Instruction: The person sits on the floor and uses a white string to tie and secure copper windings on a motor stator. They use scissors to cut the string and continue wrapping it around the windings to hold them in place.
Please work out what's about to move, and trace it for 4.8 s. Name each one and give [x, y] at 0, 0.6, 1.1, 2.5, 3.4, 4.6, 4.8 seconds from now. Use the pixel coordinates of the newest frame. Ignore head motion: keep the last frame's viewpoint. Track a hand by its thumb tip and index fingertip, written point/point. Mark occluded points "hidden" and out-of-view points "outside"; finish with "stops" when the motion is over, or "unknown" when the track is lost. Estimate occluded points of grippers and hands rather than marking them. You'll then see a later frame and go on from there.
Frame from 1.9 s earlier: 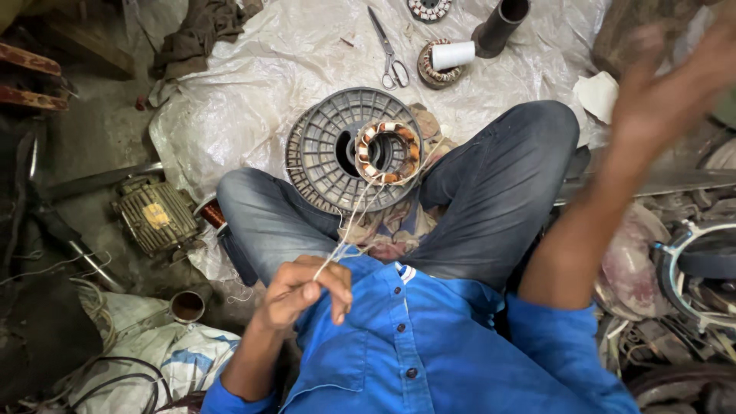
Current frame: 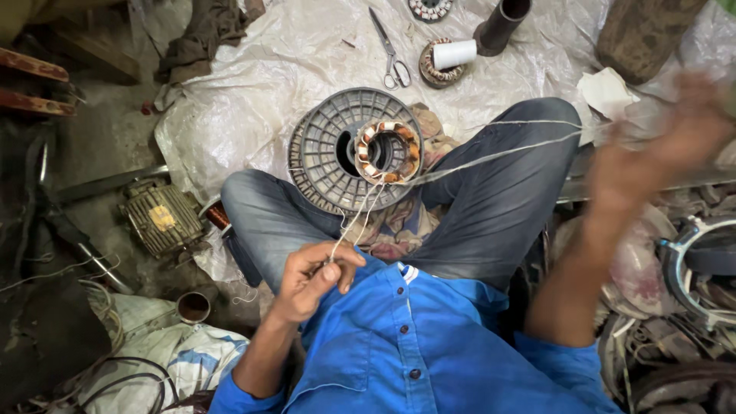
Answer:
white string: [348, 228] [332, 232] [351, 244] [339, 236] [368, 221] [392, 166] [388, 165]
left hand: [333, 270]/[359, 262] [320, 289]/[349, 265] [274, 385]/[313, 381] [287, 321]/[331, 297] [367, 268]/[400, 259] [390, 184]/[388, 173] [378, 168]/[375, 160]
right hand: [569, 117]/[632, 94] [631, 102]/[657, 104] [430, 188]/[438, 183] [617, 118]/[652, 107] [403, 212]/[396, 194] [402, 169]/[406, 158] [401, 171]/[405, 162]

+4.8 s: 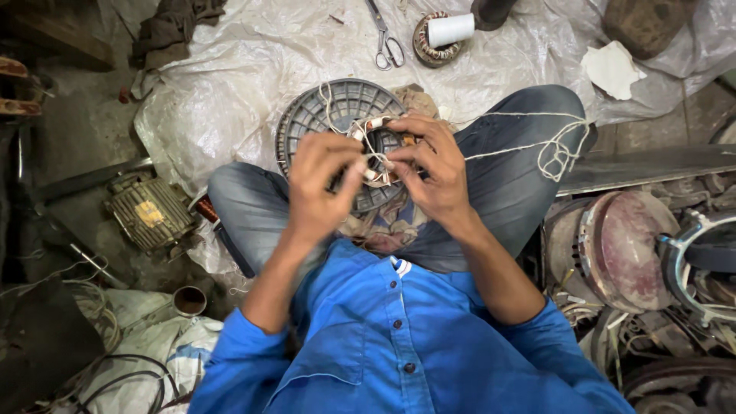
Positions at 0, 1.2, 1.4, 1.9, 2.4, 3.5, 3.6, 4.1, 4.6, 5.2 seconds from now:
white string: [377, 159] [367, 155] [372, 156] [369, 150] [374, 153] [394, 183] [390, 223] [393, 232] [374, 225] [372, 200]
copper-wound motor stator: [385, 147] [371, 149] [376, 149] [376, 148] [376, 148] [380, 148] [377, 146] [377, 147] [375, 148] [370, 144]
left hand: [366, 162]/[363, 154] [378, 185]/[366, 166] [380, 185]/[369, 165] [382, 181]/[370, 166] [386, 186]/[379, 169] [385, 185]/[380, 169] [384, 184]/[380, 167] [382, 184]/[381, 167] [367, 188]/[373, 168] [365, 182]/[372, 168]
right hand: [391, 164]/[395, 155] [378, 170]/[384, 161] [379, 173]/[383, 163] [382, 158]/[387, 151] [391, 151]/[392, 136] [398, 200]/[399, 192] [403, 270]/[406, 259] [388, 199]/[399, 191] [377, 261]/[382, 254] [391, 232]/[391, 242]

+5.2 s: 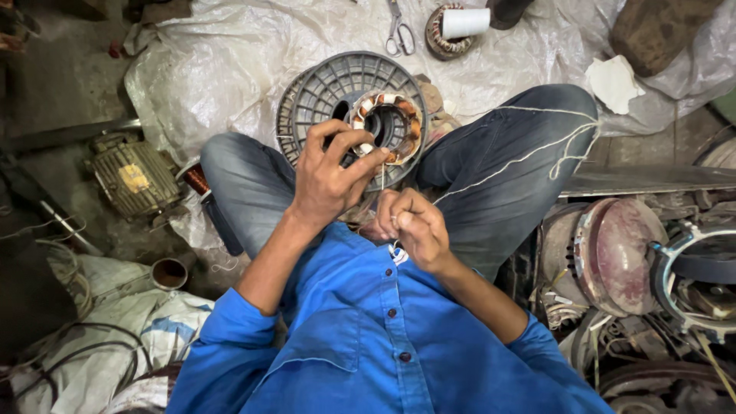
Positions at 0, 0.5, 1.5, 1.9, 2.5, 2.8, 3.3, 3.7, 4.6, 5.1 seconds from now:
white string: [383, 184] [385, 185] [385, 201] [406, 222] [409, 214] [420, 213] [414, 216] [422, 214] [406, 218] [406, 219]
left hand: [376, 166]/[386, 152] [381, 165]/[383, 151] [390, 235]/[395, 223] [390, 245]/[391, 220] [399, 220]/[400, 200] [379, 213]/[386, 202] [394, 201]/[400, 187] [397, 199]/[403, 188] [390, 178]/[378, 173] [381, 178]/[373, 175]
right hand: [400, 218]/[398, 228] [385, 226]/[389, 234] [445, 122]/[457, 103] [460, 98]/[456, 96] [422, 214]/[420, 201] [437, 214]/[444, 182] [423, 193]/[427, 189] [440, 175]/[448, 173] [440, 133]/[450, 132] [430, 130]/[437, 127]

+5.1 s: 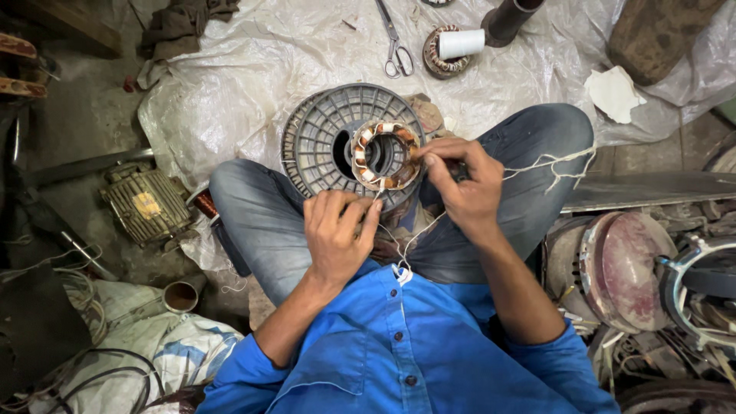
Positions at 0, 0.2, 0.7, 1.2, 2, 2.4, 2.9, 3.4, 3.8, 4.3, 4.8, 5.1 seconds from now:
white string: [405, 244] [406, 245] [418, 235] [343, 246] [397, 238] [380, 206] [425, 218] [372, 201] [389, 205] [392, 202] [388, 201] [398, 206]
left hand: [379, 203]/[371, 201] [380, 204]/[375, 191] [393, 244]/[391, 236] [382, 248]/[376, 202] [358, 252]/[383, 225] [373, 228]/[397, 215] [378, 223]/[395, 199] [365, 229]/[384, 217] [378, 233]/[401, 227] [388, 235]/[407, 231] [386, 235]/[403, 229] [399, 243]/[416, 238]
right hand: [425, 156]/[432, 153] [404, 165]/[407, 155] [441, 200]/[449, 188] [372, 324]/[376, 303] [683, 95]/[687, 94] [450, 187]/[468, 144] [505, 178]/[506, 177] [639, 115]/[682, 92] [437, 202]/[446, 191] [536, 152]/[582, 109] [631, 142]/[673, 122] [443, 201]/[454, 167]

